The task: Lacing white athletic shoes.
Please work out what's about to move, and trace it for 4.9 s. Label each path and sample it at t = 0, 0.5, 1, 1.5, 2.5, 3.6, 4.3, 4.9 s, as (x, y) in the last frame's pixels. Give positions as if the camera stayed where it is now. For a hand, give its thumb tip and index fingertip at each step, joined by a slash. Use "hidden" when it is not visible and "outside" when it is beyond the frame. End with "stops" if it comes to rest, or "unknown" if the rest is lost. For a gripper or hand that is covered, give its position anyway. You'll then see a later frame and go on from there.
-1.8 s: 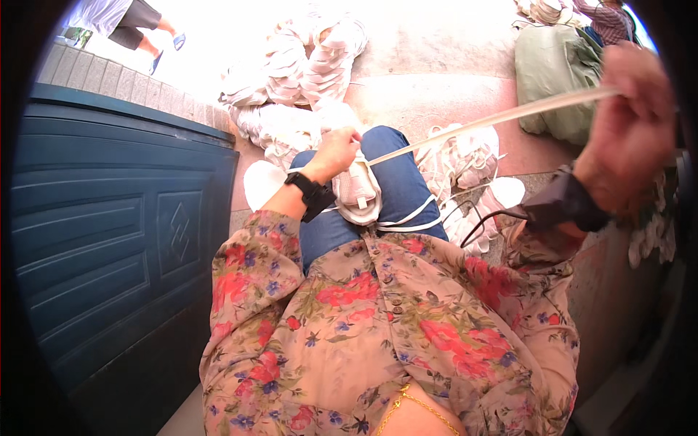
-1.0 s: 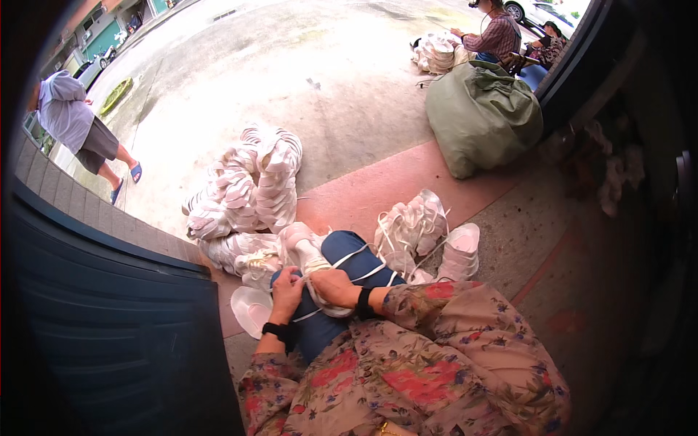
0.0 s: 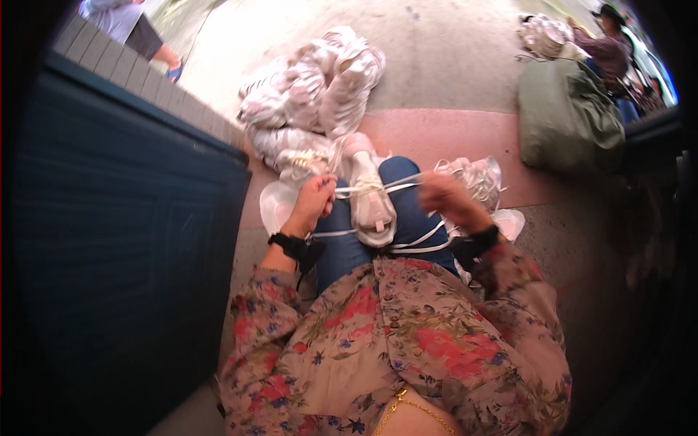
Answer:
white shoelace: (384, 187) (471, 186) (469, 184) (470, 186) (344, 197) (371, 193) (373, 193) (388, 188)
left hand: (336, 184)/(338, 180) (362, 195)/(364, 196) (362, 197)/(364, 200) (357, 194)/(359, 192) (273, 181)/(280, 184) (363, 204)/(361, 208) (365, 197)/(364, 193) (383, 193)/(379, 177)
right hand: (431, 181)/(438, 191) (592, 179)/(587, 186) (591, 160)/(579, 163) (579, 167)/(571, 157) (391, 207)/(396, 208) (383, 200)/(379, 192) (388, 204)/(379, 187) (393, 178)/(391, 172)

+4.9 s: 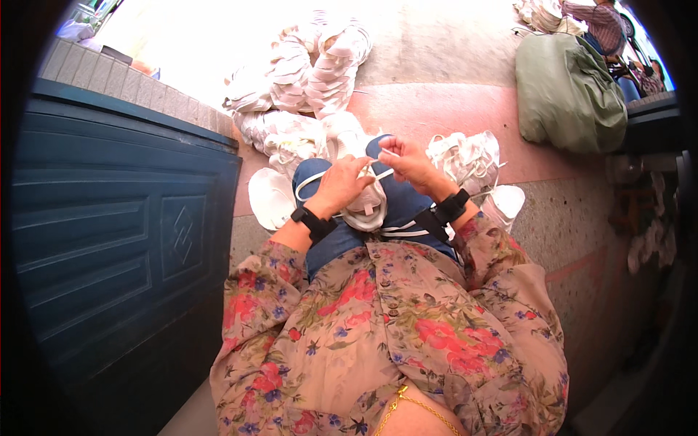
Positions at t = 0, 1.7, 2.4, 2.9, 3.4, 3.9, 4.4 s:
white shoelace: (374, 166) (355, 172) (310, 190) (359, 177) (349, 176) (354, 178) (358, 180)
left hand: (369, 171)/(365, 155) (345, 179)/(344, 160) (173, 230)/(166, 221) (298, 196)/(297, 180) (286, 165)/(290, 162) (290, 191)/(285, 185) (329, 191)/(327, 193)
right hand: (379, 156)/(377, 148) (362, 174)/(363, 171) (389, 131)/(381, 118) (466, 135)/(464, 122) (409, 142)/(400, 131) (429, 165)/(430, 159) (396, 184)/(395, 185)

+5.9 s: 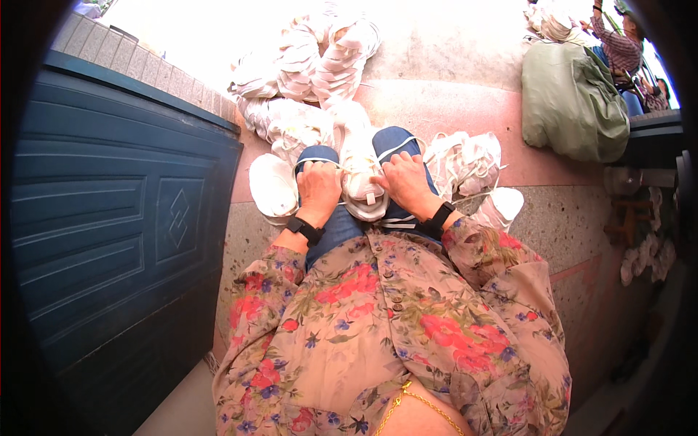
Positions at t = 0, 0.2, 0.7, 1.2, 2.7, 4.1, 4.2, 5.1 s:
white shoelace: (360, 167) (362, 167) (373, 164) (378, 161) (405, 169) (361, 168) stops
left hand: (341, 173)/(335, 174) (348, 182)/(338, 177) (335, 168)/(338, 160) (333, 173)/(332, 172) (342, 174)/(341, 168) (335, 180)/(333, 183) stops
right hand: (380, 176)/(389, 174) (381, 176)/(391, 174) (384, 171)/(382, 169) (405, 129)/(399, 131) (538, 137)/(532, 149) (391, 180)/(391, 179) stops

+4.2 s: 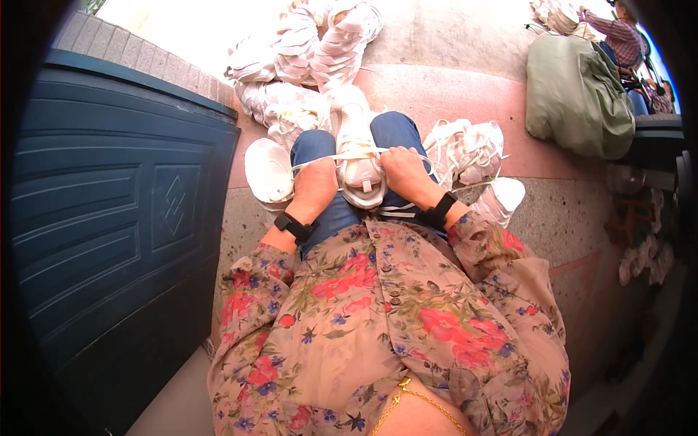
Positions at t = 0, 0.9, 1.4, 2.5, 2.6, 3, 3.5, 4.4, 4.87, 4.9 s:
white athletic shoe upper: (268, 170) (268, 170) (268, 170) (260, 172) (244, 174) (247, 130) (347, 155) (353, 166) (356, 158) (355, 154)
white shoelace: hidden hidden hidden (405, 191) (400, 178) (380, 177) (396, 177) (416, 178) stops
left hand: (333, 167)/(331, 170) (342, 172)/(334, 170) (349, 172)/(346, 169) (242, 188)/(241, 191) (227, 191)/(228, 194) (273, 149)/(269, 157) (311, 157)/(314, 157) (329, 193)/(318, 184) (342, 188)/(330, 187) (343, 184)/(331, 183)
right hand: (388, 168)/(388, 166) (387, 165)/(388, 162) (379, 167)/(381, 166) (441, 180)/(439, 181) (471, 139)/(467, 144) (366, 130)/(353, 136) (364, 144)/(365, 149) (366, 195)/(387, 184) (366, 193)/(379, 185) (367, 189)/(379, 181)

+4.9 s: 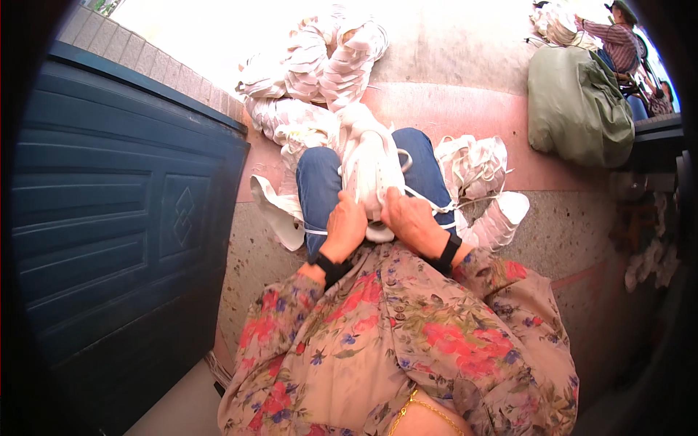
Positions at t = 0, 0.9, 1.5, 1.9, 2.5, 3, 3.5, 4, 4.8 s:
white athletic shoe upper: (371, 174) (372, 174) (372, 174) (379, 181) (380, 181) (379, 182) (381, 184) (373, 184) (373, 184)
white shoelace: (425, 201) (392, 199) (406, 131) (411, 175) (424, 155) (382, 156) (372, 154) (367, 156) (366, 159)
left hand: (359, 204)/(347, 203) (364, 189)/(380, 199) (387, 196)/(388, 197) (366, 160)/(362, 156) (373, 159)/(366, 158) (372, 158)/(366, 157) (367, 162)/(361, 153) (307, 150)/(306, 150) (137, 184)/(139, 184)
right hand: (383, 209)/(394, 201) (390, 185)/(391, 188) (415, 133)/(395, 135) (413, 142)/(410, 141) (389, 157)/(390, 158) (389, 158)/(390, 157) (381, 155)/(377, 150) (401, 163)/(402, 152) (620, 141)/(617, 129)

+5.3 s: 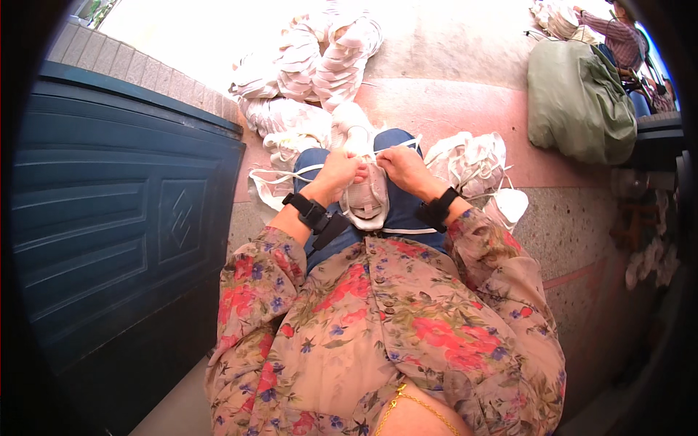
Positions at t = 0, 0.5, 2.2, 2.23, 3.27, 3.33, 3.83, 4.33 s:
white shoelace: (371, 158) (369, 156) (357, 160) (355, 161) (351, 159) (351, 158) (362, 155) (359, 137)
left hand: (361, 160)/(362, 163) (364, 152)/(364, 156) (350, 170)/(342, 168) (348, 170)/(341, 168) (344, 167)/(344, 162) (345, 166)/(346, 161) (362, 182)/(362, 177) (353, 140)/(351, 139)
right hand: (381, 161)/(380, 163) (382, 159)/(381, 158) (373, 173)/(375, 171) (372, 173)/(375, 172) (358, 173)/(360, 171) (359, 172)/(360, 170) (377, 189)/(383, 187) (377, 137)/(367, 136)

